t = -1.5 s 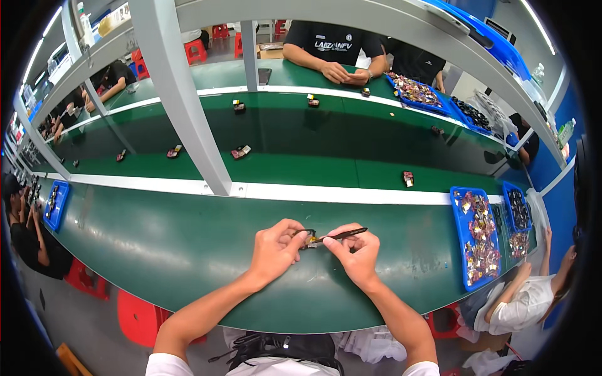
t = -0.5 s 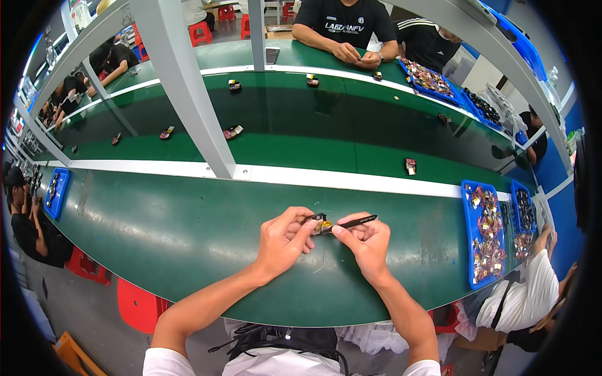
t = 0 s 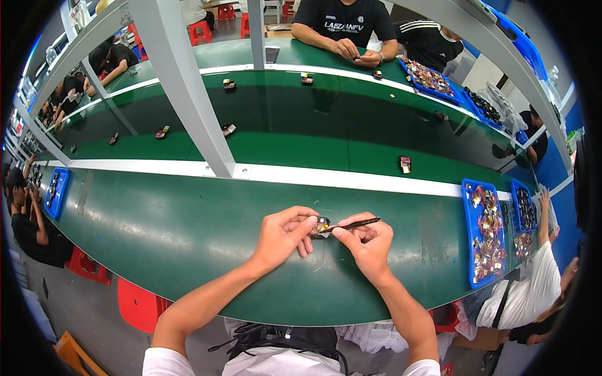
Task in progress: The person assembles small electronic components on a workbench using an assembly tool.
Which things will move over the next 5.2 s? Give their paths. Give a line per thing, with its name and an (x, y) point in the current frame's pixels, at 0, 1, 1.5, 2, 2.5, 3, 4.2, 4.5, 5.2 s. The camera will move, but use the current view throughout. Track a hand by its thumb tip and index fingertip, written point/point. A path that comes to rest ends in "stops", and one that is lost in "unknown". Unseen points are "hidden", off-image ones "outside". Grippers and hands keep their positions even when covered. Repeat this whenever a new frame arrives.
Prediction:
black tweezers: (351, 226) (349, 230) (346, 238) (344, 241) (335, 249) (349, 228) (328, 231) (328, 232) (348, 229)
small black electronic module with battery: (321, 227) (321, 225) (322, 227) (322, 228) (320, 228) (295, 168) (235, 132) stops
small black electronic module with battery: (404, 164) (404, 164) (404, 164) (404, 164) (404, 164) (404, 164) (390, 170) (397, 202) (324, 226)
right hand: (336, 231)/(341, 225) (333, 234)/(339, 230) (331, 238)/(336, 234) (332, 241)/(335, 237) (329, 246)/(328, 246) (338, 225)/(344, 223) (320, 231)/(327, 228) (320, 231)/(328, 228) (334, 233)/(339, 229)

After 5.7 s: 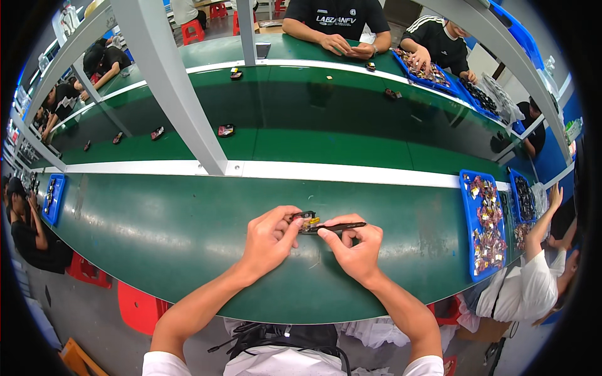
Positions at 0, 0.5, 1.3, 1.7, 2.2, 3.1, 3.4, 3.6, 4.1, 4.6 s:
small black electronic module with battery: (308, 222) (309, 224) (311, 225) (310, 226) (309, 225) (308, 225) (306, 224) (308, 223) (317, 226) (319, 227)
left hand: (300, 222)/(299, 214) (300, 224)/(301, 215) (302, 227)/(304, 217) (302, 228)/(306, 218) (302, 223)/(305, 215) (299, 220)/(308, 216) (299, 220)/(306, 214) (300, 223)/(307, 215) (287, 219)/(293, 216) (293, 219)/(299, 217)
right hand: (324, 230)/(329, 225) (324, 230)/(330, 223) (327, 225)/(331, 218) (328, 226)/(331, 221) (329, 227)/(333, 220) (325, 233)/(329, 227) (323, 233)/(328, 227) (324, 233)/(329, 228) (312, 235)/(317, 231) (313, 235)/(318, 231)

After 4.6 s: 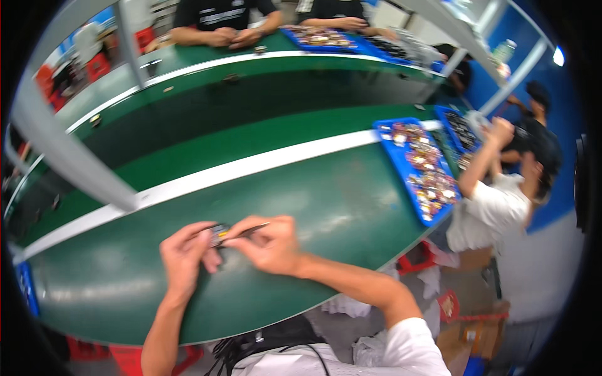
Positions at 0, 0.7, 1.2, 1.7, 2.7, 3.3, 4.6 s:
black tweezers: (245, 233) (253, 234) (255, 230) (254, 238) (234, 238) (232, 230) (237, 206)
small black electronic module with battery: (219, 235) (196, 239) (194, 240) (195, 239) (207, 218) (176, 155) (113, 182)
left hand: (207, 232)/(214, 227) (213, 233)/(221, 226) (212, 233)/(218, 225) (212, 231)/(219, 225) (191, 214)/(190, 210) (164, 174)/(157, 157) (228, 220)/(224, 215)
right hand: (230, 241)/(232, 235) (238, 240)/(240, 234) (241, 238)/(241, 230) (239, 244)/(238, 238) (227, 240)/(228, 235) (225, 233)/(228, 230) (253, 196)/(250, 180)

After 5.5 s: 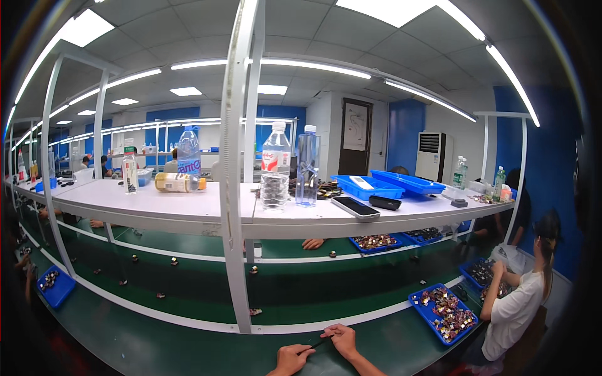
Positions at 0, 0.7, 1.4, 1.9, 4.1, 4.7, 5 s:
black tweezers: (319, 342) (312, 338) (316, 339) (318, 345) (312, 350) (318, 350) (310, 353)
right hand: (327, 330)/(326, 331) (321, 338)/(323, 335) (325, 337)/(325, 332) (325, 339)/(325, 336) (301, 201)/(296, 199) (290, 191)/(288, 189) (288, 191)/(290, 190)

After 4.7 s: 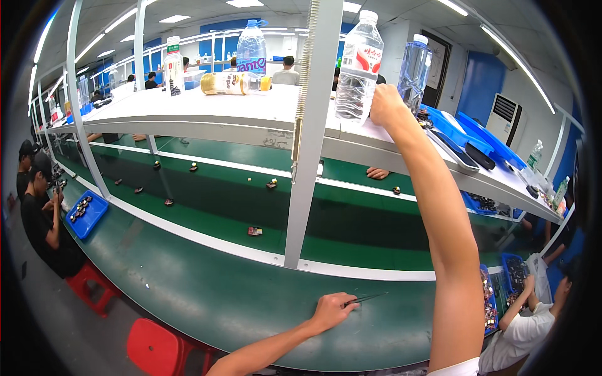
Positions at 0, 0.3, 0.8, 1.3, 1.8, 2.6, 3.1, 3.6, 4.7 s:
black tweezers: (357, 300) (347, 301) (354, 300) (355, 301) (347, 297) (345, 290) (336, 287) (335, 284) (343, 282)
left hand: (357, 304)/(355, 298) (356, 303)/(353, 297) (357, 302)/(356, 296) (358, 302)/(357, 296) (355, 300)/(352, 294) (341, 299)/(339, 295) (331, 296)/(330, 293) (328, 293)/(327, 290) (335, 290)/(333, 287)
right hand: (373, 108)/(370, 104) (369, 106)/(369, 106) (372, 114)/(354, 98) (377, 115)/(371, 105) (404, 144)/(392, 137) (379, 300)/(373, 300) (371, 298)/(367, 301) (365, 294)/(360, 298) unknown

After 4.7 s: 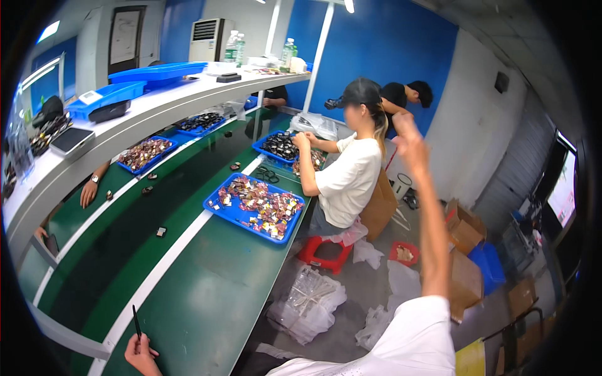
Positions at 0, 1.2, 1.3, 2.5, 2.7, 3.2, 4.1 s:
black tweezers: (137, 325) (149, 335) (150, 336) (150, 314) (143, 308) (146, 309) (150, 315)
left hand: (141, 338)/(140, 336) (152, 342)/(153, 341) (153, 342)/(152, 340) (137, 340)/(141, 340) (128, 342)/(134, 341) (125, 344)/(136, 344) (120, 286)/(121, 284)
right hand: (397, 137)/(399, 126) (147, 339)/(148, 335) (148, 341)/(148, 336) (142, 316)/(142, 315) (138, 310)/(138, 308) (141, 315)/(141, 310) (147, 323)/(149, 319)

